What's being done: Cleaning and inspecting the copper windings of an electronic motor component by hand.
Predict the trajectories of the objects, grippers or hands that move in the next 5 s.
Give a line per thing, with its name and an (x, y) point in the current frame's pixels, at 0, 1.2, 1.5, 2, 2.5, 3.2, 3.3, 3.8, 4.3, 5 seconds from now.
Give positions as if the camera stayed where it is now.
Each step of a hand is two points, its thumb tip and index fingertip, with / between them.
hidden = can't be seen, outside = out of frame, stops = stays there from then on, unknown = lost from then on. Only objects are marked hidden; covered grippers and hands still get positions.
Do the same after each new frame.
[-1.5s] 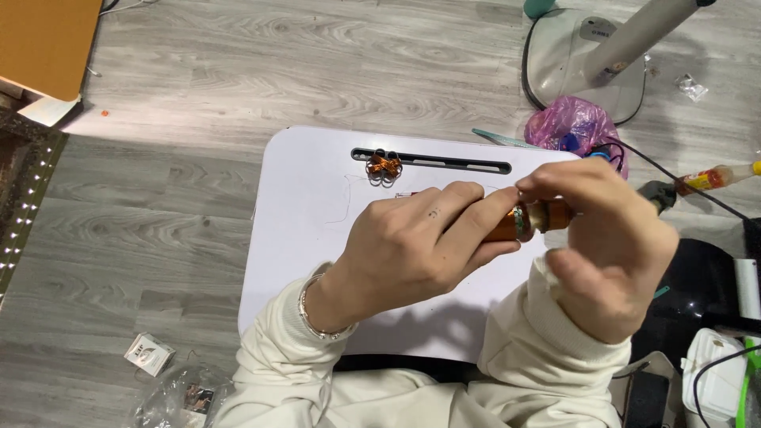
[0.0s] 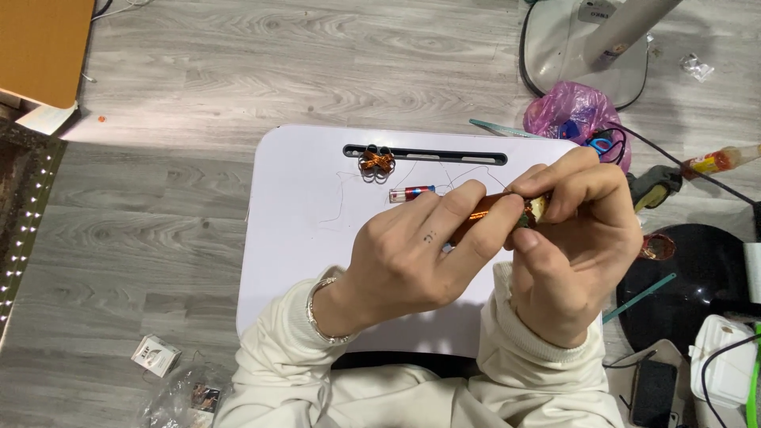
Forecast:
copper-wound motor armature: (497, 214) (456, 168) (448, 175) (438, 201) (444, 219) (450, 226) (450, 226) (460, 246) (481, 267) (468, 236)
left hand: (494, 213)/(514, 200) (460, 193)/(470, 139) (458, 205)/(445, 148) (442, 224)/(425, 182) (453, 243)/(439, 198) (453, 246)/(450, 214) (453, 245)/(448, 212) (454, 257)/(454, 220) (462, 263)/(481, 253) (461, 228)/(458, 212)
right hand: (522, 230)/(556, 217) (496, 190)/(492, 190) (484, 197)/(481, 193) (455, 212)/(454, 210) (465, 215)/(462, 209) (474, 201)/(469, 211) (478, 201)/(470, 210) (478, 232)/(481, 224) (494, 233)/(485, 234) (485, 252)/(489, 205)

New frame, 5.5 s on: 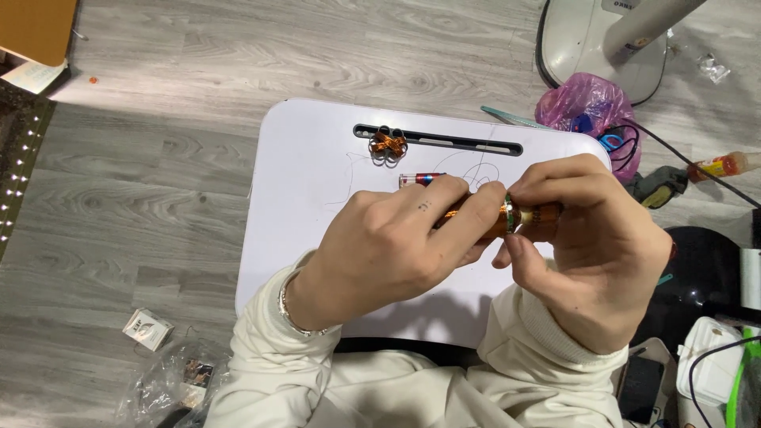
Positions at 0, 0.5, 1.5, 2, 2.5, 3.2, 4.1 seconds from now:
copper-wound motor armature: (499, 218) (498, 215) (512, 201) (524, 207) (526, 221) (529, 211) (488, 171)
left hand: (499, 214)/(490, 188) (475, 194)/(488, 191) (488, 193)/(508, 173) (501, 196)/(525, 183) (514, 214)/(528, 193) (530, 203)/(534, 181) (502, 205)/(500, 128)
right hand: (497, 233)/(519, 196) (498, 231)/(519, 200) (525, 225)/(550, 175) (534, 221)/(568, 192) (549, 242)/(549, 190) (554, 221)/(553, 183) (526, 181)/(527, 172)

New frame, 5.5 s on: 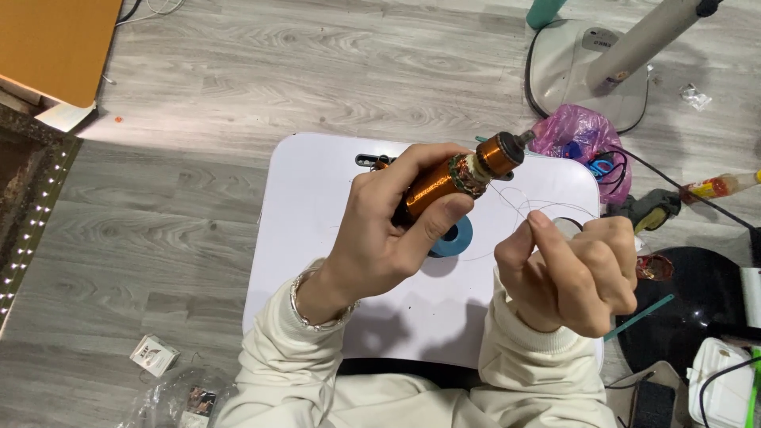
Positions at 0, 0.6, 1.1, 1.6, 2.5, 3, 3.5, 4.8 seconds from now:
copper-wound motor armature: (459, 178) (481, 195) (499, 205) (506, 199) (512, 195) (530, 211) (540, 208) (526, 196)
left hand: (467, 202)/(469, 163) (475, 208)/(504, 182) (490, 216)/(519, 177) (496, 214)/(521, 168) (503, 216)/(514, 162) (535, 233)/(529, 182) (522, 217)/(534, 182) (526, 203)/(523, 169)
right hand: (552, 218)/(533, 224) (513, 238)/(528, 161) (520, 227)/(504, 161) (522, 227)/(509, 165) (516, 220)/(509, 170) (531, 235)/(540, 141) (531, 236)/(531, 152) (525, 218)/(505, 145)

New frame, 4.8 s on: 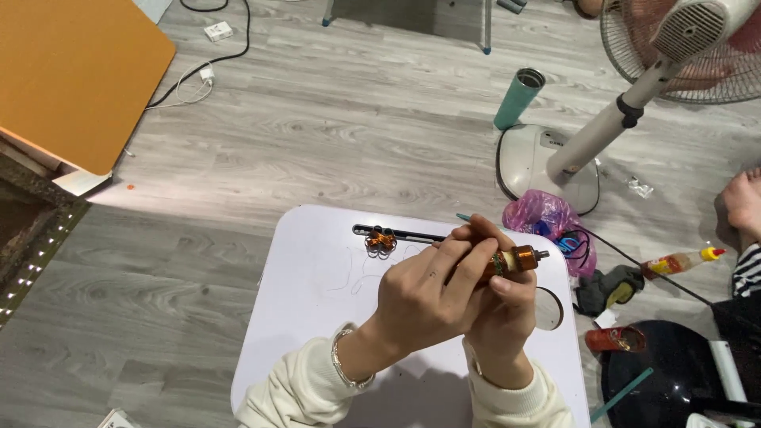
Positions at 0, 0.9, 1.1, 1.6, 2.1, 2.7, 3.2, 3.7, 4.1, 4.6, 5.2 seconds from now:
copper-wound motor armature: (495, 263) (499, 261) (499, 260) (496, 261) (489, 263) (491, 258) (467, 253) (467, 258) (467, 263) (460, 246) (467, 251)
left hand: (493, 267)/(490, 241) (497, 268)/(499, 244) (496, 268)/(495, 242) (494, 278)/(492, 242) (494, 265)/(485, 238) (487, 258)/(485, 236) (482, 264)/(473, 227) (473, 270)/(473, 240) (467, 271)/(479, 248) (446, 248)/(477, 236) (454, 253)/(484, 246)
right hand: (496, 281)/(477, 223) (504, 275)/(479, 221) (500, 273)/(475, 222) (492, 272)/(501, 202) (503, 276)/(509, 230) (490, 269)/(502, 237) (544, 413)/(523, 397) outside (560, 328)/(557, 322) (469, 272)/(496, 254) (473, 273)/(485, 271)

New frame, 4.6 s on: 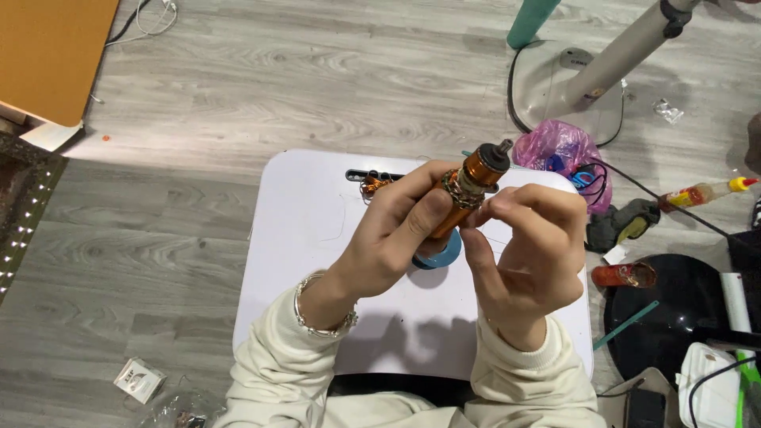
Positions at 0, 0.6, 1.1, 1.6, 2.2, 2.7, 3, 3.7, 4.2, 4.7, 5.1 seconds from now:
copper-wound motor armature: (460, 193) (469, 197) (469, 194) (469, 192) (455, 189) (457, 191) (458, 204) (465, 217) (465, 230) (478, 225) (487, 224)
left hand: (443, 197)/(481, 179) (453, 203)/(490, 190) (452, 204)/(483, 183) (458, 205)/(481, 183) (445, 199)/(467, 169) (438, 190)/(477, 178) (436, 189)/(488, 212) (444, 190)/(495, 238) (450, 200)/(512, 237) (466, 210)/(518, 218) (472, 224)/(505, 202)
right hand: (471, 223)/(504, 202) (476, 223)/(491, 220) (479, 206)/(481, 219) (475, 217)/(475, 219) (483, 204)/(486, 198) (488, 215)/(492, 208) (482, 230)/(503, 195) (493, 235)/(491, 192) (486, 244)/(490, 202) (493, 243)/(500, 206) (491, 243)/(487, 197)

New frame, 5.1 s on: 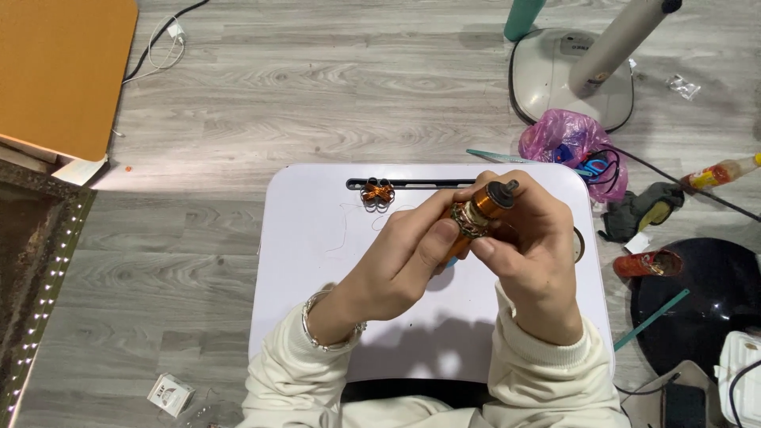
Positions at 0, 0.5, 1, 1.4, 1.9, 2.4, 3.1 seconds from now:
copper-wound motor armature: (470, 222) (468, 224) (425, 190) (434, 198) (445, 201) (444, 187) (429, 195)
left hand: (451, 223)/(488, 199) (463, 240)/(485, 210) (420, 204)/(449, 162) (422, 209)/(452, 173) (446, 220)/(458, 176) (447, 208)/(455, 163) (417, 207)/(456, 179)
right hand: (473, 241)/(470, 196) (475, 244)/(473, 204) (485, 201)/(480, 195) (477, 219)/(475, 215) (480, 218)/(480, 220) (478, 208)/(479, 211) (480, 227)/(489, 204)

